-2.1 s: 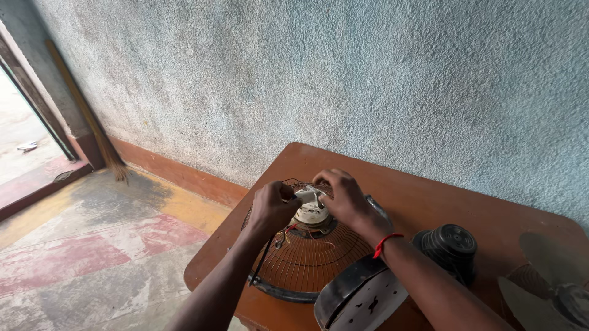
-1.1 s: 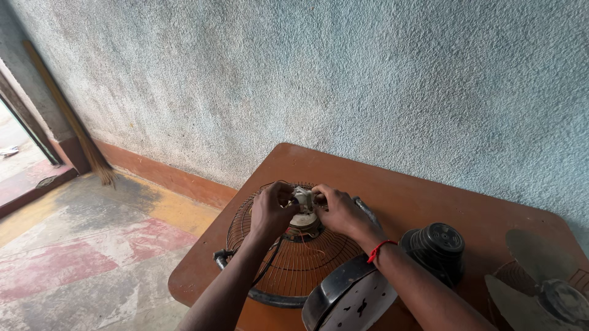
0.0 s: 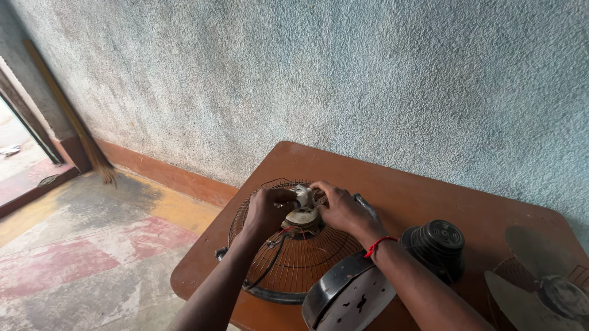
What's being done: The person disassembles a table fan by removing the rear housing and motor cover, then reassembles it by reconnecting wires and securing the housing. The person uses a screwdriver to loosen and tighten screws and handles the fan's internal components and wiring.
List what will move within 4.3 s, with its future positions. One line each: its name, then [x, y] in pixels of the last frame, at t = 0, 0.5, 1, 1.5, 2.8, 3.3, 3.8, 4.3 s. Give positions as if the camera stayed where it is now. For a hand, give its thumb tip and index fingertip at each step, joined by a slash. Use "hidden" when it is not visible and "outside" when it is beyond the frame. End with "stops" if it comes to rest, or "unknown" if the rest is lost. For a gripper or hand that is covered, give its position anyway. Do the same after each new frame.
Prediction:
thin tie wire: hidden [313, 194] [329, 202] [364, 216] [394, 246] [363, 214] [323, 190] [305, 183]
left hand: [295, 206]/[295, 195] [285, 196]/[285, 191] [288, 201]/[287, 196] [329, 209]/[342, 202] [363, 248]/[364, 237] [356, 221]/[356, 213] [314, 196]/[315, 197] [282, 188]/[283, 186]
right hand: [318, 207]/[314, 189] [325, 199]/[317, 188] [346, 201]/[339, 198] [393, 233]/[387, 228] [427, 245]/[430, 246] [371, 212]/[372, 209] [326, 197]/[333, 184] [313, 198]/[314, 186]

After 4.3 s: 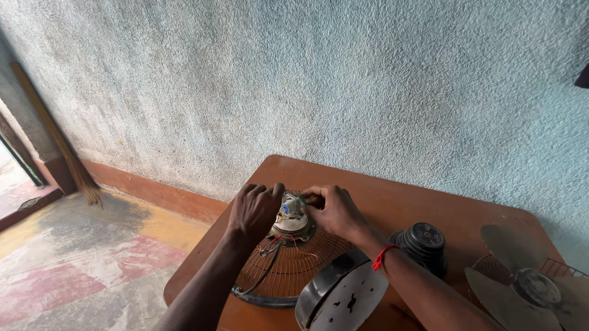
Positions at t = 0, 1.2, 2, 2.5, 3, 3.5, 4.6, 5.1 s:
left hand: [272, 199]/[273, 196] [278, 192]/[281, 190] [278, 195]/[282, 193] [277, 198]/[279, 193] [282, 197]/[286, 195] [276, 197]/[281, 194] [268, 201]/[277, 195] [274, 210]/[280, 201]
right hand: [302, 207]/[302, 196] [288, 209]/[291, 203] [292, 212]/[295, 209] [291, 212]/[293, 208] [289, 220]/[291, 210] [290, 211]/[290, 204] [291, 214]/[286, 198] [292, 216]/[284, 198]

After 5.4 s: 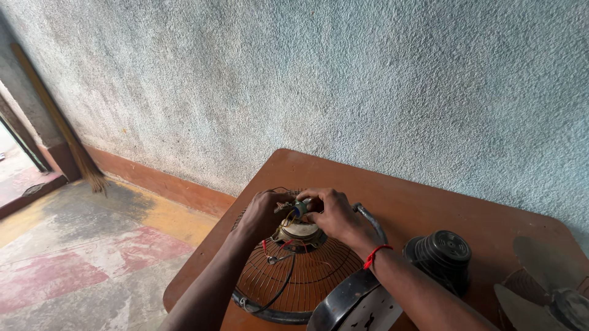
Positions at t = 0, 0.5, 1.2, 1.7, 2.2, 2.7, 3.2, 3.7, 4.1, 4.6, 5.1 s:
left hand: [292, 208]/[297, 199] [286, 209]/[288, 206] [278, 214]/[283, 210] [284, 199]/[286, 202] [285, 189]/[289, 192] [287, 195]/[291, 190] [291, 195]/[292, 185] [286, 193]/[291, 184] [294, 198]/[298, 190] [291, 196]/[294, 195] [287, 200]/[291, 199]

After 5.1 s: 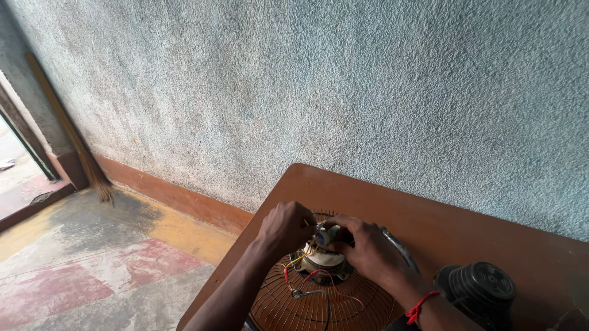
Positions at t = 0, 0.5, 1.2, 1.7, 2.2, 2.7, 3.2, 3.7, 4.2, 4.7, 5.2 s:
left hand: [310, 227]/[314, 226] [306, 233]/[309, 236] [303, 235]/[316, 229] [327, 246]/[317, 236] [320, 247]/[319, 234] [329, 249]/[321, 237] [332, 249]/[314, 242] [332, 255]/[317, 240] [330, 259]/[321, 238] [310, 242]/[306, 234] [300, 247]/[301, 239]
right hand: [337, 245]/[325, 223] [331, 248]/[324, 233] [329, 245]/[323, 232] [332, 246]/[321, 234] [334, 237]/[319, 225] [341, 237]/[327, 231] [335, 239]/[326, 218] [339, 233]/[329, 219] [344, 240]/[331, 227] [347, 235]/[337, 227] [350, 261]/[346, 254]

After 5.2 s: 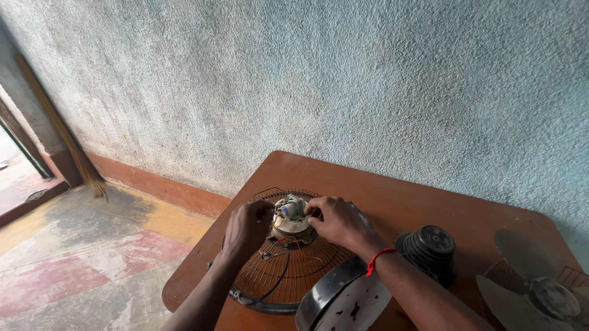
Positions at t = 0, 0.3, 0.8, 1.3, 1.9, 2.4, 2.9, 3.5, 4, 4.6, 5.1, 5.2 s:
black plastic motor cover: [427, 252] [427, 252] [427, 252] [428, 261] [387, 196] [315, 193] [310, 195] [293, 195] [288, 191] [293, 186] [301, 187] [309, 182]
left hand: [270, 212]/[271, 207] [243, 224]/[253, 211] [236, 248]/[229, 238] [266, 238]/[259, 224] [269, 233]/[262, 219] [267, 228]/[260, 211] [270, 233]/[274, 233] [265, 194]/[276, 193] [247, 188]/[261, 193] [257, 184]/[269, 187] [258, 181]/[274, 186] [267, 186]/[280, 188]
right hand: [310, 221]/[308, 216] [317, 226]/[324, 224] [369, 224]/[368, 220] [415, 247]/[434, 212] [382, 192]/[400, 164] [314, 181]/[335, 164] [305, 176]/[327, 168] [282, 180]/[310, 166] [288, 191]/[293, 157] [293, 179]/[310, 163] [302, 177]/[317, 154] [305, 169]/[329, 147]

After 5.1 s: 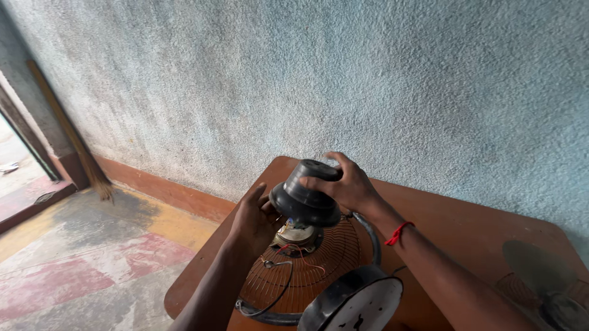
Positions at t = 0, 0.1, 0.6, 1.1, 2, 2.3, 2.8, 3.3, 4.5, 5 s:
black plastic motor cover: [306, 194] [315, 189] [311, 187] [304, 197] [297, 214] [296, 220] stops
left hand: [264, 187]/[280, 192] [272, 192]/[286, 194] [269, 189]/[283, 191] [258, 199]/[263, 192] [267, 231]/[267, 225] [269, 233]/[261, 220] [270, 239]/[267, 224] [309, 240]/[284, 190] [308, 248]/[279, 200] [307, 247]/[283, 197]
right hand: [308, 184]/[324, 160] [311, 176]/[336, 154] [314, 181]/[332, 157] [307, 209]/[318, 170] [291, 221]/[312, 183] [289, 225]/[304, 192] [286, 232]/[305, 190] [293, 232]/[306, 192] [293, 243]/[305, 196] [292, 243]/[304, 196]

